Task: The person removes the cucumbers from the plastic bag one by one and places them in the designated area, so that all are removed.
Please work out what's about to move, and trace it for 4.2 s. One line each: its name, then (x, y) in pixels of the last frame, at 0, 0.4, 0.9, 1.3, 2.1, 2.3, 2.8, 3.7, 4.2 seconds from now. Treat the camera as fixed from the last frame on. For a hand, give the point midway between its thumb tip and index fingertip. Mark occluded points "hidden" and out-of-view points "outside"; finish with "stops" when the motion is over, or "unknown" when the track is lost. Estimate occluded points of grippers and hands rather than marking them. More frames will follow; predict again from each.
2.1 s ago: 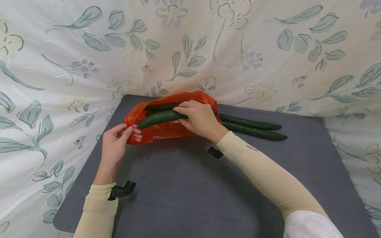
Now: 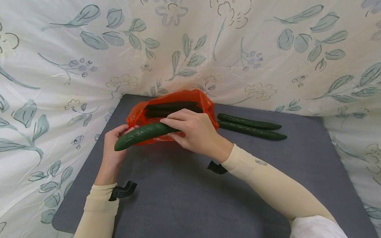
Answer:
curved green cucumber: (157, 130) (168, 129) (178, 130) (185, 129) (203, 127) (207, 127) (220, 126) (249, 127) (252, 128)
right hand: (166, 128) (175, 130) (185, 130) (192, 130) (211, 129) (215, 129) (231, 127) (258, 129) (260, 131)

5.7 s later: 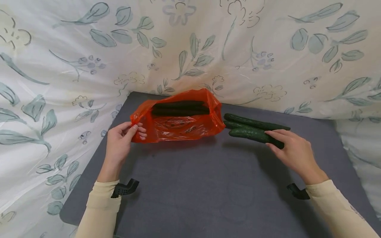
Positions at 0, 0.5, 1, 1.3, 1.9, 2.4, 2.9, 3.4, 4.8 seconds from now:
curved green cucumber: (261, 136) (258, 137) (261, 139) (260, 139) (256, 138) (254, 138) (254, 138) (252, 139) (257, 141)
right hand: (269, 140) (265, 140) (265, 142) (264, 142) (261, 140) (259, 139) (258, 139) (257, 140) (260, 142)

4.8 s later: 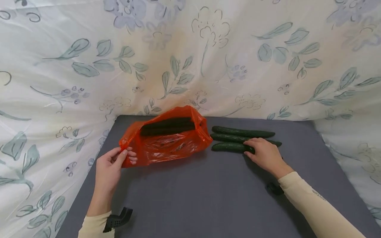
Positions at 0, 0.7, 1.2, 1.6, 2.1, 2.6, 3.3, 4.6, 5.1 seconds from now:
curved green cucumber: (242, 148) (242, 147) (251, 155) stops
right hand: (247, 148) (248, 147) (243, 137) (234, 129) (222, 126) (208, 124) (195, 127) (178, 130) (175, 130)

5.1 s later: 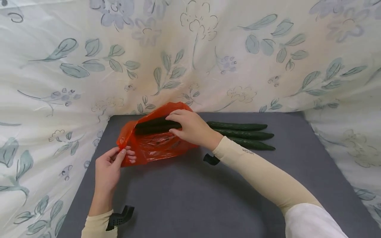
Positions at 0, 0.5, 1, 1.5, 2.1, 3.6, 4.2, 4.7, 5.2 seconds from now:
right hand: (170, 126) (168, 126) (164, 125) (160, 124) (158, 123) (159, 122) stops

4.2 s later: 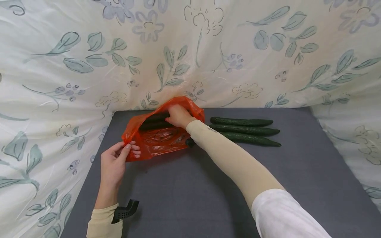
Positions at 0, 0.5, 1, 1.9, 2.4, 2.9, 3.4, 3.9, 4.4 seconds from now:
straight green cucumber: (161, 124) (161, 124) (161, 123) (161, 124) (163, 124) (165, 125) (168, 127) (168, 129) (164, 132)
right hand: (166, 118) (166, 116) (164, 116) (165, 116) (164, 118) (164, 121) (168, 124) (174, 126) (173, 127)

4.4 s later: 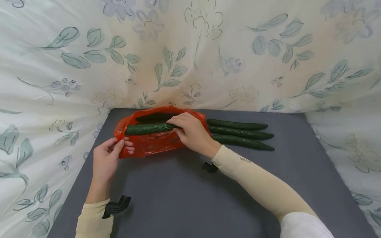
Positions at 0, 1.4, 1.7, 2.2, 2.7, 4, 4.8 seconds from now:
straight green cucumber: (162, 128) (158, 137) (155, 142) (172, 143) (201, 141) (233, 144) (243, 150)
right hand: (170, 126) (173, 136) (171, 140) (187, 141) (215, 142) (245, 150) (254, 153)

